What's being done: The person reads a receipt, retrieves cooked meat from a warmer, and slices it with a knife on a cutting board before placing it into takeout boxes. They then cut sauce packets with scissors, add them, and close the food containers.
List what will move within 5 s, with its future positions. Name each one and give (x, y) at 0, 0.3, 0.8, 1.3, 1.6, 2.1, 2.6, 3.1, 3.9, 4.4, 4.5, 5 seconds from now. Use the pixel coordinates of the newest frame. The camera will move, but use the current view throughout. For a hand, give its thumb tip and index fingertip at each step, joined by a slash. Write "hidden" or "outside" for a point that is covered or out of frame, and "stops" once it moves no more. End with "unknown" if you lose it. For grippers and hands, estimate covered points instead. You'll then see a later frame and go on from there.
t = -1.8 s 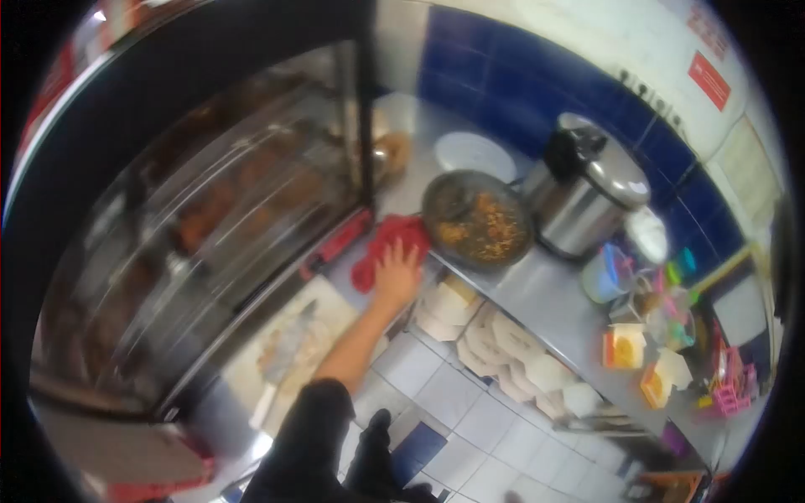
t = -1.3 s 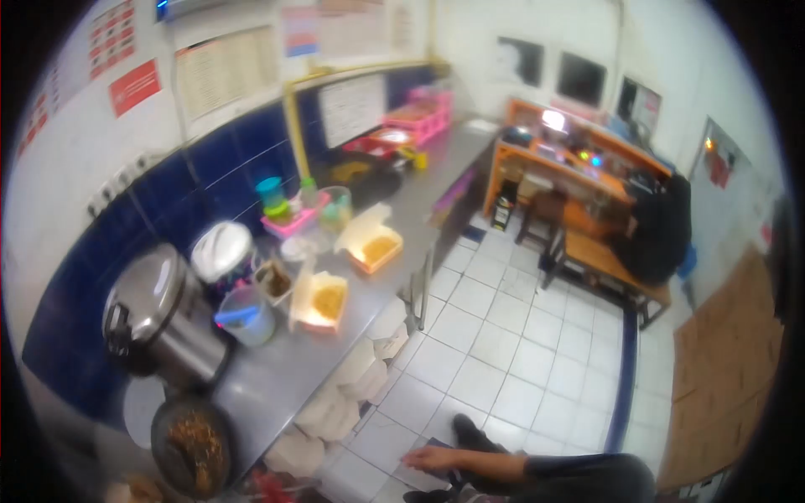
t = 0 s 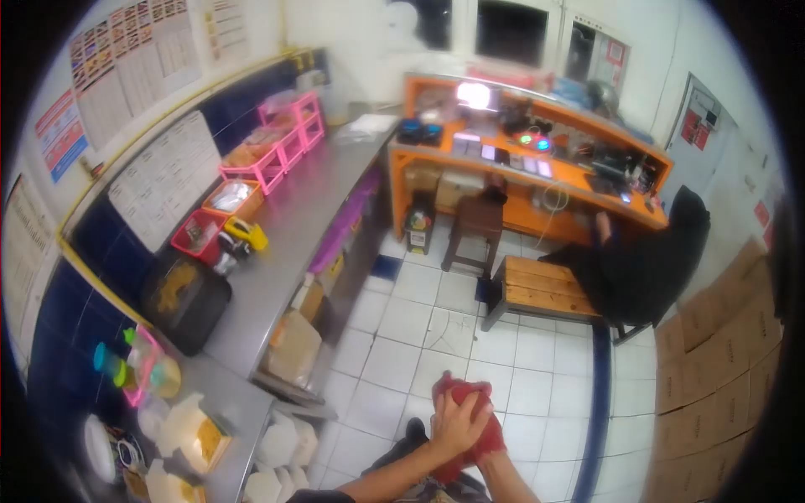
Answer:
red cloth: (468, 425) (476, 381) (342, 272) (285, 215) (285, 215) (285, 215) (285, 215) (285, 215) (285, 215) hidden hidden hidden
white paper receipt: hidden hidden hidden hidden hidden hidden hidden (456, 314) (329, 480) outside outside hidden
left hand: (490, 409)/(475, 390) (477, 338)/(470, 338) (363, 183)/(351, 186) (415, 248)/(411, 257) (405, 212)/(411, 215) (414, 206)/(410, 203) (443, 225)/(438, 231) (461, 315)/(460, 324) (341, 479)/(335, 491) outside outside unknown
right hand: (455, 397)/(457, 394) (460, 346)/(468, 341) (469, 252)/(472, 256) (500, 291)/(499, 299) (494, 265)/(493, 271) (490, 223)/(492, 229) (427, 180)/(429, 186) (397, 256)/(402, 260) (320, 479)/(327, 483) outside outside unknown

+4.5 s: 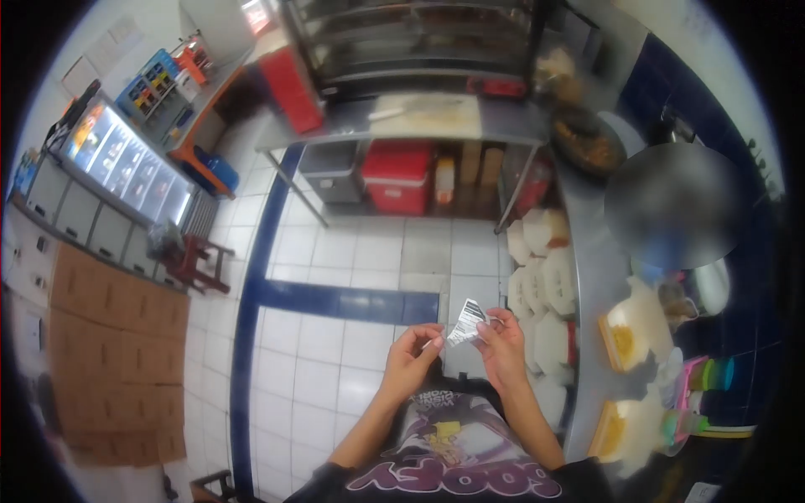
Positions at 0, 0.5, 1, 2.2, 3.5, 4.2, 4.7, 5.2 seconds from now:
white paper receipt: (467, 323) (437, 165) (384, 92) (405, 79) hidden (448, 77) (422, 104) (417, 103)
sliding glass warmer door: (468, 35) (468, 35) (468, 35) (468, 35) (468, 35) (461, 9) (380, 24) (380, 24)
left hand: (438, 342)/(437, 334) (423, 173)/(422, 163) (369, 93)/(382, 94) (410, 82)/(410, 77) (472, 91)/(474, 91) (455, 81)/(459, 73) (432, 102)/(429, 104) (426, 100)/(425, 105)
right hand: (482, 325)/(488, 311) (446, 153)/(454, 145) (425, 119)/(423, 124) (427, 76)/(424, 79) (497, 77)/(476, 80) (515, 42)/(526, 42) (477, 45)/(479, 42) (467, 50)/(475, 56)

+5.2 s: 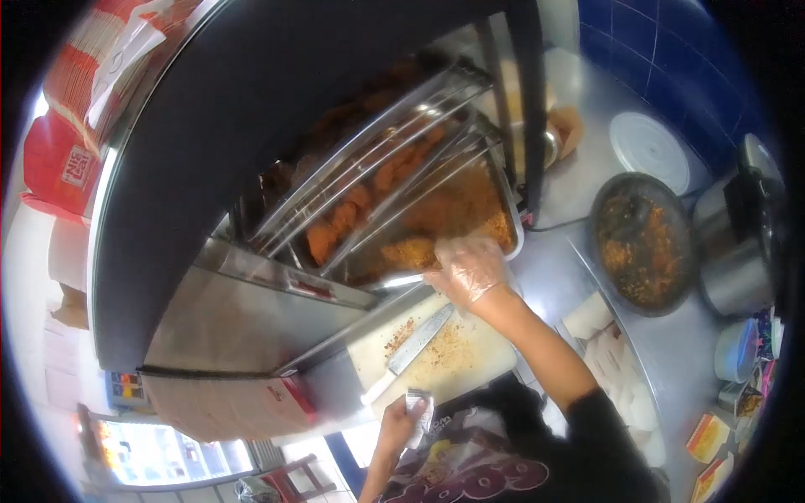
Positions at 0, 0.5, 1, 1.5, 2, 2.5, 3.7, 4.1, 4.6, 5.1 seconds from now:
white paper receipt: (419, 415) (429, 393) (462, 346) (538, 295) (658, 281) (667, 245) hidden hidden hidden hidden
piece of fried chicken: (409, 253) (397, 251) (459, 247) (648, 271) (658, 266) (659, 263) (658, 266) (657, 266) (656, 268) (651, 247)
dark stone pestle: (633, 224) (633, 224) (633, 224) (633, 224) (633, 224) (633, 224) (633, 224) (633, 224) (634, 219) (652, 204)
left hand: (427, 402)/(429, 401) (434, 380)/(442, 379) (465, 339)/(473, 330) (525, 266)/(541, 268) (655, 258)/(658, 264) (663, 223)/(669, 237) unknown
right hand: (429, 271)/(445, 254) (397, 266)/(409, 235) (460, 267)/(468, 233) (646, 284)/(657, 269) (655, 276)/(671, 252) (657, 275)/(674, 252) (661, 266)/(678, 250) (659, 269)/(674, 250) (664, 272)/(677, 253) (683, 256)/(684, 249)

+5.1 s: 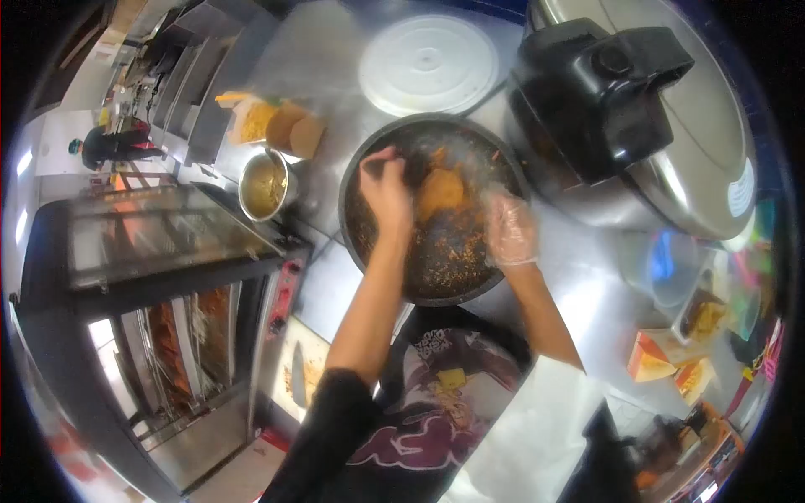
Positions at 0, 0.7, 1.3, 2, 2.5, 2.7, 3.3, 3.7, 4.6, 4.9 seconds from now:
piece of fried chicken: (443, 194) (443, 194) (443, 194) (443, 194) (443, 194) (433, 213) (428, 223) (605, 344) (646, 362) hidden
dark stone pestle: (405, 170) (425, 164) (400, 197) (386, 151) (428, 166) (388, 211) (395, 187) (398, 175) stops
left hand: (396, 152)/(390, 154) (437, 148)/(438, 156) (414, 179)/(416, 191) (380, 141)/(383, 152) (424, 162)/(424, 171) (345, 198)/(343, 209) (332, 213)/(339, 231) (369, 179)/(359, 175) (538, 377)/(540, 350) (390, 398)/(389, 396)
right hand: (491, 206)/(490, 195) (497, 206)/(493, 194) (495, 204)/(495, 191) (488, 172)/(484, 153) (478, 189)/(485, 164) (424, 238)/(417, 180) (435, 243)/(439, 223) (592, 372)/(606, 342) (603, 392)/(550, 357) (448, 406)/(416, 394)

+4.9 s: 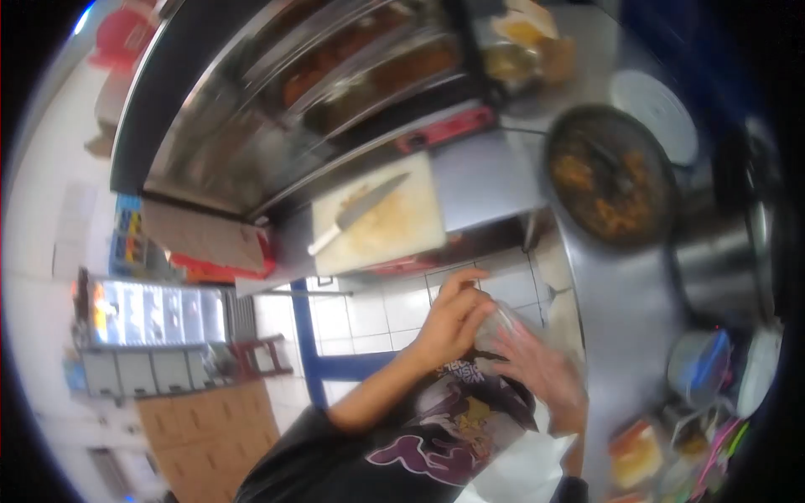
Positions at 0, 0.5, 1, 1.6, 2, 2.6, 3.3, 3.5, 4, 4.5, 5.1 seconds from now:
sliding glass warmer door: (226, 145) (226, 145) (226, 145) (226, 145) (226, 145) (226, 145) (260, 68) (298, 59) (354, 73) hidden hidden
white-handled kitchen knife: (358, 211) (355, 209) (353, 221) (358, 215) (365, 213) (324, 211) (329, 206) (306, 197) (376, 274) hidden hidden
left hand: (489, 308)/(487, 306) (330, 240)/(322, 230) (325, 269)/(318, 253) (342, 268)/(331, 254) (352, 259)/(341, 243) (323, 254)/(304, 243) (310, 255)/(318, 248) (308, 235)/(332, 228) (492, 332)/(512, 381) (636, 460)/(641, 441) (632, 444)/(636, 432)
right hand: (567, 354)/(510, 328) (441, 215)/(429, 214) (401, 193)/(387, 207) (398, 212)/(398, 214) (363, 115)/(366, 103) (301, 120)/(306, 113) (367, 62)/(360, 47) (434, 53)/(420, 20) (507, 388)/(516, 385) (619, 497)/(619, 493) (629, 471)/(630, 466)

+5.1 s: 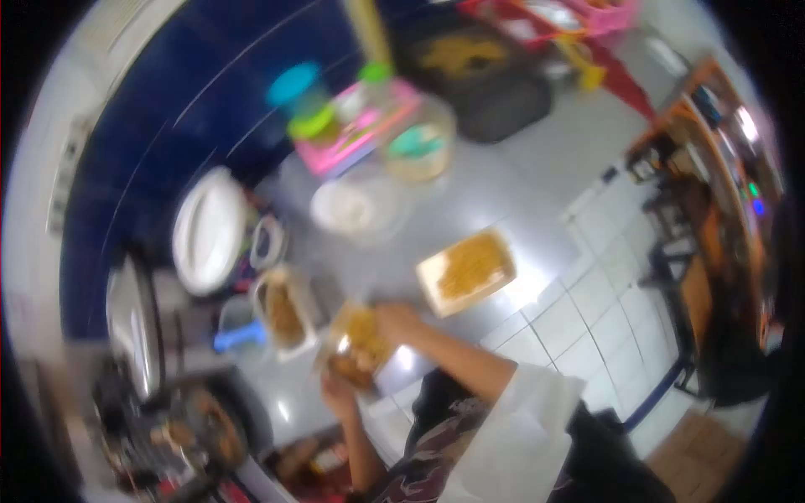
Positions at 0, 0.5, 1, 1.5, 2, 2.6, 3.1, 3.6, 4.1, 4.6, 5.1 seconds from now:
red cloth: (621, 82) (621, 82) (621, 82) (621, 82) (621, 82) (611, 65) (614, 69) (614, 69) (614, 57) (619, 53) (647, 51)
white paper receipt: hidden hidden hidden (686, 124) (649, 85) (635, 88) (611, 116) (609, 101) stops
piece of fried chicken: (351, 366) (560, 332) (564, 146) (594, 123) (575, 134) (575, 134) (575, 134) (575, 134) (575, 134) hidden hidden
takeout box of noodles: (357, 346) (552, 327) (567, 139) (593, 118) (581, 127) stops
left hand: (334, 375)/(333, 364) (506, 340)/(506, 329) (556, 130)/(553, 142) (604, 109)/(587, 119) (646, 70)/(644, 75) (636, 78)/(636, 83) (610, 109)/(605, 113) (602, 90)/(592, 88) (634, 80)/(626, 75) (612, 66)/(607, 65) (648, 136)/(640, 117)
right hand: (381, 326)/(382, 321) (599, 292)/(586, 283) unknown

